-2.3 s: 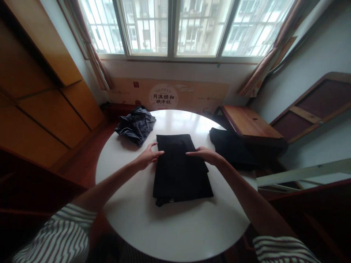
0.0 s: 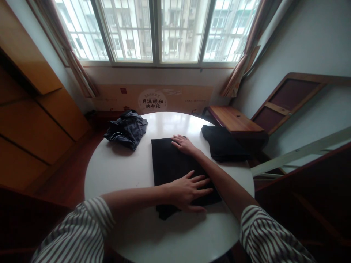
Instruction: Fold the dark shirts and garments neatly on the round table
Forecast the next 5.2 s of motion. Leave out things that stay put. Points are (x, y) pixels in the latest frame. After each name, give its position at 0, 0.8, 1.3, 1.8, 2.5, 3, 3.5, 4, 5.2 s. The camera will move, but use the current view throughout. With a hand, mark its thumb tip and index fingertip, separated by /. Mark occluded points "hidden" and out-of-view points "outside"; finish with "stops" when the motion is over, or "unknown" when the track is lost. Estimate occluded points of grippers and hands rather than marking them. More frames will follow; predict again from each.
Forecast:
black folded garment: (178, 167) (180, 176) (180, 175) (179, 176) (181, 176) (182, 177) (176, 173) (174, 151) (177, 160)
left hand: (206, 214)/(216, 191) (163, 155)/(162, 147) (161, 154)/(156, 145) (161, 155)/(150, 144) (166, 169)/(158, 145) (170, 171)/(168, 149) (159, 164)/(160, 146) (160, 140)/(154, 134) (164, 152)/(163, 149)
right hand: (172, 143)/(170, 139) (172, 144)/(170, 139) (173, 144)/(172, 137) (186, 160)/(194, 157) (192, 163)/(192, 162) (190, 162)/(193, 163) (198, 155)/(195, 152) (189, 139)/(192, 141) (190, 149)/(192, 142)

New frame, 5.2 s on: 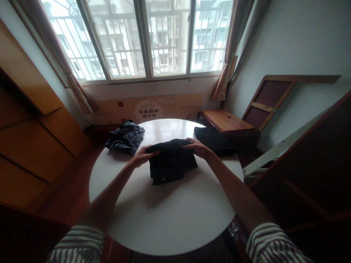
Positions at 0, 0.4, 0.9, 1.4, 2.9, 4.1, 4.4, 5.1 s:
black folded garment: (172, 159) (168, 140) (167, 196) (169, 196) (187, 179) (181, 177) (192, 174) (220, 139)
left hand: (160, 152)/(159, 151) (149, 155)/(163, 148) (148, 176)/(149, 170) (149, 171)/(150, 166) (147, 146)/(164, 155) (175, 176)/(173, 164) (175, 172)/(175, 161) (209, 141)/(200, 136)
right hand: (182, 148)/(184, 142) (194, 142)/(188, 139) (195, 174)/(194, 169) (178, 164)/(177, 162) (191, 154)/(190, 156) (187, 153)/(190, 146) (197, 159)/(194, 163) (214, 129)/(216, 122)

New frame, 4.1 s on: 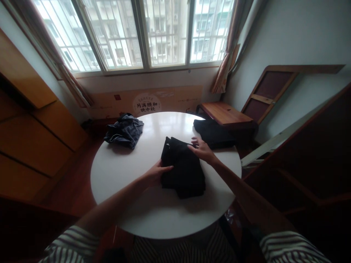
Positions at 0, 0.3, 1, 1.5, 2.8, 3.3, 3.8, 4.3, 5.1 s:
black folded garment: (183, 167) (186, 163) (219, 132) (214, 133) (213, 129) stops
gray polo shirt with white trim: (124, 132) (124, 132) (124, 132) (124, 132) (124, 130) (153, 140) (186, 145) (173, 151) (178, 159)
left hand: (176, 167)/(173, 157) (175, 163)/(175, 153) (209, 133)/(199, 128) (218, 149)/(220, 142) (143, 131)/(140, 127) (177, 156)/(178, 153) (162, 143)/(160, 145) (131, 121)/(138, 128) (165, 141)/(163, 138)
right hand: (187, 145)/(190, 139) (197, 151)/(194, 155) (214, 122)/(216, 114) (194, 123)/(196, 120) (177, 150)/(175, 153) (172, 149)/(169, 141) (192, 129)/(189, 128) (190, 142)/(188, 141) (185, 145)/(181, 143)

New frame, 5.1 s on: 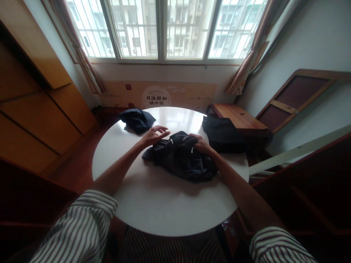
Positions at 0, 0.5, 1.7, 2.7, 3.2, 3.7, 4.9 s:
gray polo shirt with white trim: (181, 156) (184, 148) (164, 145) (163, 149) (163, 144) (164, 147) (165, 160)
left hand: (170, 136)/(168, 133) (161, 123)/(163, 125) (91, 116)/(90, 109) (139, 194)/(150, 189) (135, 181)/(141, 180) (143, 201)/(151, 191) (109, 206)/(111, 210)

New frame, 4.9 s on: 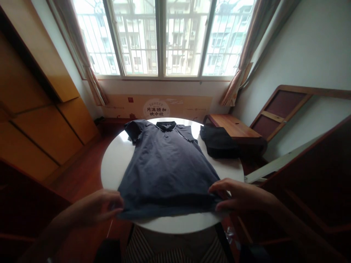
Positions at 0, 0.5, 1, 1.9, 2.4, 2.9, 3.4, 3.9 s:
left hand: (120, 205)/(121, 210) (174, 151)/(174, 146) (174, 154)/(174, 147) (174, 154)/(174, 147) (174, 154)/(174, 147) (174, 154)/(173, 147) (179, 203)/(174, 198) (124, 204)/(135, 203)

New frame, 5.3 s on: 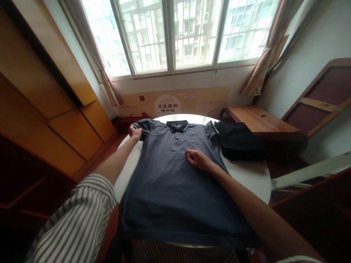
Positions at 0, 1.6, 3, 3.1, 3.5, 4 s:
left hand: (143, 126)/(142, 126) (164, 140)/(163, 137) (164, 140)/(163, 137) (163, 140)/(163, 137) (163, 140)/(163, 137) (178, 219)/(172, 208)
right hand: (190, 158)/(185, 158) (203, 127)/(208, 125) (201, 123)/(205, 122) (199, 124)/(205, 121) (199, 165)/(195, 162) (217, 234)/(204, 220)

